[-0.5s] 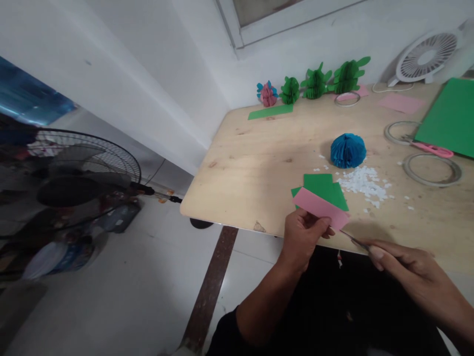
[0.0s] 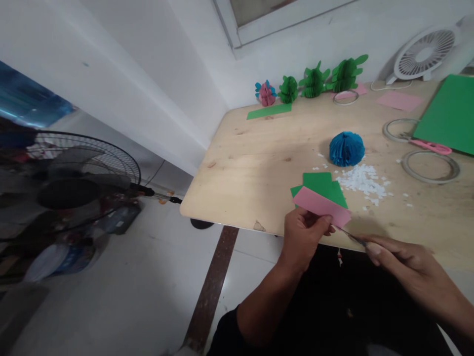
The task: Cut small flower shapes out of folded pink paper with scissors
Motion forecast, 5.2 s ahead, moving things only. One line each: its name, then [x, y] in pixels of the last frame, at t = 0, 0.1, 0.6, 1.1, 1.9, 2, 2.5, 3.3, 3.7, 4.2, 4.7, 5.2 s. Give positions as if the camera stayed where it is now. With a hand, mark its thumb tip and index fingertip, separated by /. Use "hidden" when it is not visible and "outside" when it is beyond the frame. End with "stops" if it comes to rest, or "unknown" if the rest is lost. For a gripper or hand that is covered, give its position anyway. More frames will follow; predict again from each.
blue-handled scissors: [358, 240] [357, 240] [359, 239] [358, 238] [356, 240] [355, 241] [352, 244] [361, 231] [363, 222] stops
left hand: [335, 217]/[331, 218] [334, 216]/[331, 217] [337, 217]/[334, 217] [338, 214]/[335, 215] [336, 210]/[331, 213] [334, 207]/[329, 212] [330, 204]/[324, 210] [328, 208]/[326, 213] [334, 210]/[329, 206] [335, 213]/[332, 208] [331, 210]/[329, 208] [337, 212]/[334, 210]
right hand: [365, 245]/[351, 245] [363, 245]/[353, 245] [364, 244]/[374, 268] [362, 242]/[369, 266] [361, 242]/[355, 248] unknown

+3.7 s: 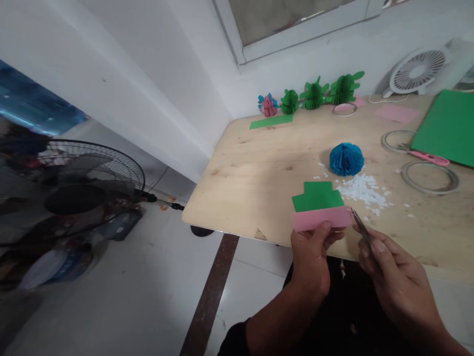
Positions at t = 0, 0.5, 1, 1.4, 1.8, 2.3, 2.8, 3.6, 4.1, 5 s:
right hand: [367, 239]/[354, 227] [369, 237]/[355, 232] [367, 235]/[365, 256] [370, 233]/[363, 251] [369, 231]/[368, 258] [369, 232]/[370, 261] [367, 235]/[373, 266] [365, 238]/[363, 262] [364, 239]/[368, 266] [365, 238]/[369, 267]

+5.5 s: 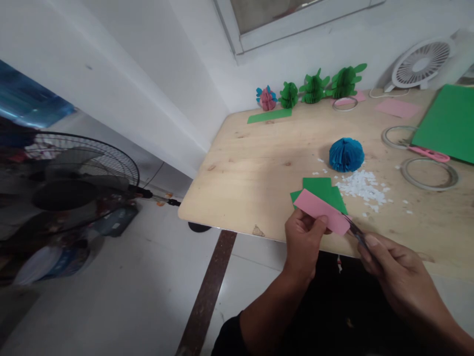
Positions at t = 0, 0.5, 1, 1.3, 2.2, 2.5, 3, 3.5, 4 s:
left hand: [332, 215]/[325, 211] [333, 214]/[328, 213] [343, 217]/[341, 225] [345, 218]/[342, 228] [350, 224]/[347, 231] [348, 224]/[345, 232] [340, 220]/[338, 222] [336, 216]/[333, 217] [331, 218]/[330, 215]
right hand: [361, 237]/[360, 258] [359, 238]/[364, 262] [357, 239]/[365, 264] [357, 238]/[366, 265] [356, 237]/[362, 262] [355, 236]/[354, 254] [363, 234]/[357, 226] [361, 238]/[357, 227] [364, 236]/[360, 219]

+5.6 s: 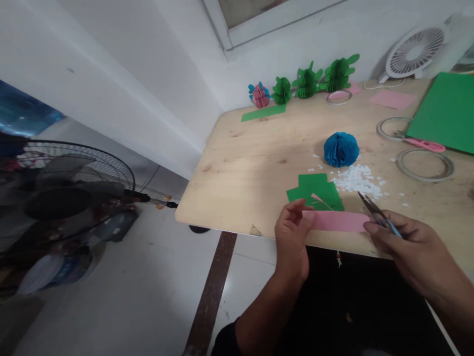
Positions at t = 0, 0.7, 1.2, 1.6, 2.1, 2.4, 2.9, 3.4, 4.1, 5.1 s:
folded pink paper: [335, 221] [347, 231] [336, 229] [343, 232] [349, 235] [351, 236] [344, 236] [332, 235] [333, 239] [330, 240]
blue-handled scissors: hidden [369, 211] [367, 219] [360, 227] [363, 227] [364, 226] [363, 228] [360, 228] stops
left hand: [318, 214]/[309, 205] [343, 229]/[346, 236] [342, 212]/[332, 220] [346, 213]/[337, 220] [350, 215]/[344, 224] [351, 217]/[344, 224] [349, 217]/[341, 226] [344, 217]/[331, 227] [351, 223]/[335, 230] [350, 229]/[332, 232]

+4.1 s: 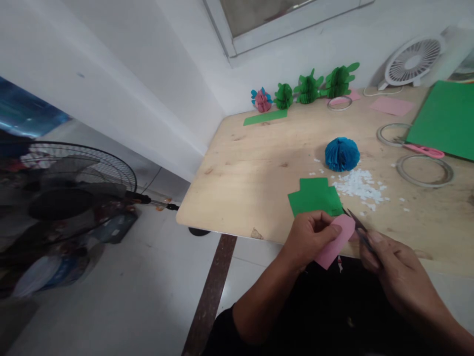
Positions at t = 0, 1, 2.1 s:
left hand: [352, 226]/[337, 234] [351, 233]/[333, 236] [344, 236]/[335, 239]

